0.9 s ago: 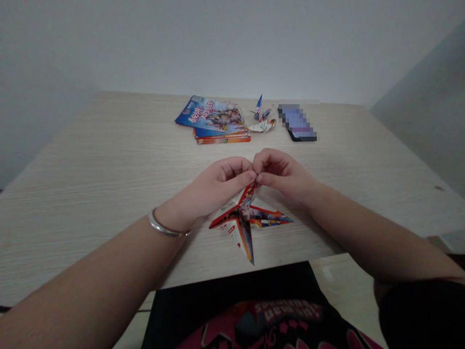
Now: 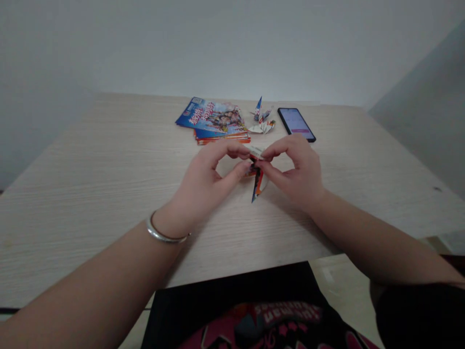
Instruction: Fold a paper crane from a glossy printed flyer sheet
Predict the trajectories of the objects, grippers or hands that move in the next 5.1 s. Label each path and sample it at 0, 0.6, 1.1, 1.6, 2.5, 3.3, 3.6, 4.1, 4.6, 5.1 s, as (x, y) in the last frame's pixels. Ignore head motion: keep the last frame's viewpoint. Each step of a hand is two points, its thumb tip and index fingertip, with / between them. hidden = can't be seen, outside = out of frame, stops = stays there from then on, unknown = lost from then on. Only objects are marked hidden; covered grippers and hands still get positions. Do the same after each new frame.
folded red and white flyer paper: (258, 173) (262, 172) (254, 177) (254, 182) (267, 172) (255, 180) (253, 182) stops
left hand: (247, 163)/(248, 157) (251, 168)/(252, 164) (250, 167)/(249, 162) (246, 169)/(249, 168) (229, 170)/(231, 170) (244, 169)/(246, 173) (243, 168)/(245, 172) (246, 169)/(248, 171) (245, 169)/(245, 175) (244, 171)/(245, 178)
right hand: (259, 160)/(262, 163) (255, 169)/(254, 170) (256, 168)/(255, 171) (256, 172)/(258, 176) (259, 167)/(258, 174) (255, 170)/(256, 174) (252, 170)/(255, 173) (254, 169)/(254, 173) (254, 171)/(253, 175) (247, 174)/(250, 174)

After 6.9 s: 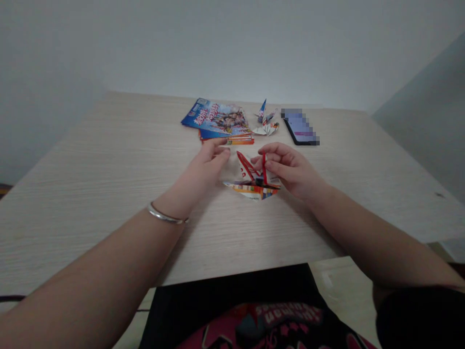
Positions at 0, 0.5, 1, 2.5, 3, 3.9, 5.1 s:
folded red and white flyer paper: (254, 181) (269, 176) (259, 170) (253, 183) (246, 187) (249, 160) (243, 167)
right hand: (261, 164)/(259, 154) (268, 151)/(264, 142) (288, 127)/(274, 134) (241, 179)/(246, 175) (242, 173)/(245, 175) (257, 160)/(261, 149) (246, 171)/(250, 171)

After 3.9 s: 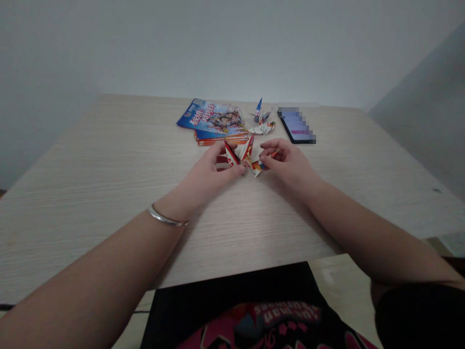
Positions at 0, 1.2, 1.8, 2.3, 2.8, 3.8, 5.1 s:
folded red and white flyer paper: (247, 159) (242, 166) (238, 166) (237, 161) (235, 156) (234, 152) (250, 147)
left hand: (249, 164)/(244, 150) (251, 180)/(244, 163) (247, 177)/(242, 170) (249, 174)/(248, 159) (248, 168)/(249, 159) (246, 166)/(241, 159) (245, 166)/(245, 163)
right hand: (256, 159)/(259, 149) (244, 170)/(248, 170) (244, 186)/(246, 173) (251, 173)/(245, 168) (255, 166)/(253, 164) (244, 170)/(245, 170) (246, 165)/(244, 158)

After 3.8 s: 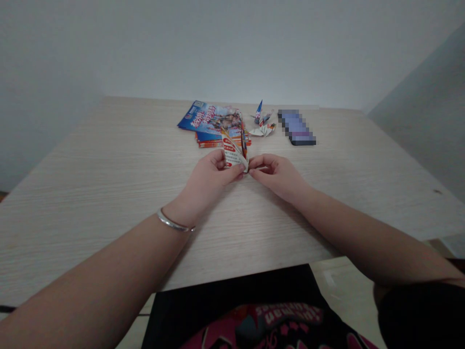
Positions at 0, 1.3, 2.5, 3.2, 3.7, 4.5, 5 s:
folded red and white flyer paper: (236, 154) (252, 150) (245, 157) (243, 164) (242, 165) (251, 168) (252, 172)
left hand: (248, 169)/(243, 162) (247, 168)/(247, 165) (244, 169)/(243, 177) (239, 167)/(244, 172) (247, 171)/(251, 174) (249, 167)/(254, 172) (251, 171)/(254, 177)
right hand: (246, 173)/(247, 172) (248, 167)/(246, 160) (249, 170)/(256, 171) (249, 169)/(245, 160) (249, 168)/(245, 168) (255, 167)/(245, 167) (253, 172)/(244, 172)

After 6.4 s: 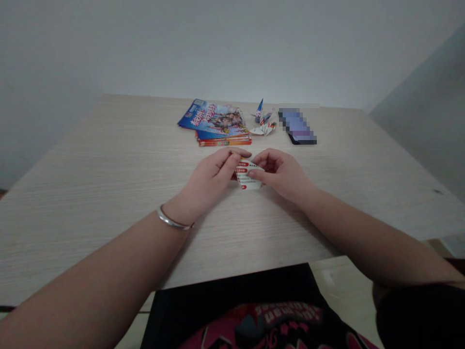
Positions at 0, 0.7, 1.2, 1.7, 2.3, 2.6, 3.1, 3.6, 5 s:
folded red and white flyer paper: (248, 174) (245, 169) (249, 167) (251, 165) (254, 164) (254, 164) (255, 162) (256, 164) (249, 166)
left hand: (243, 159)/(250, 154) (240, 173)/(238, 168) (241, 182)/(242, 176) (240, 190)/(246, 174) (248, 192)/(256, 173) (251, 191)/(257, 174) (248, 189)/(256, 178) (246, 191)/(256, 179) (247, 181)/(247, 179)
right hand: (245, 174)/(252, 165) (249, 173)/(244, 169) (244, 178)/(246, 161) (247, 177)/(246, 157) (260, 170)/(246, 159) (258, 175)/(247, 158) (260, 161)/(251, 146) (258, 169)/(251, 155) (259, 169)/(253, 162)

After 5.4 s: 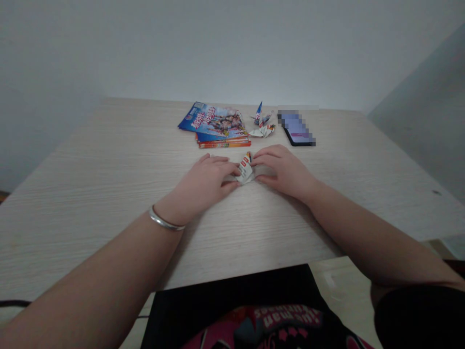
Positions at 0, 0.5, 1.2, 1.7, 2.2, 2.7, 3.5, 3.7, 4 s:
left hand: (238, 183)/(239, 178) (239, 184)/(239, 178) (239, 183)/(237, 169) (237, 176)/(234, 171) (239, 178)/(237, 167) (236, 181)/(237, 185) (236, 183)/(245, 175) (236, 183)/(243, 174) (233, 180)/(237, 176)
right hand: (256, 177)/(249, 168) (256, 175)/(250, 169) (253, 177)/(247, 171) (247, 177)/(243, 168) (249, 180)/(245, 165) (252, 181)/(249, 181) (258, 176)/(242, 174) (261, 175)/(247, 174) (264, 174)/(251, 173)

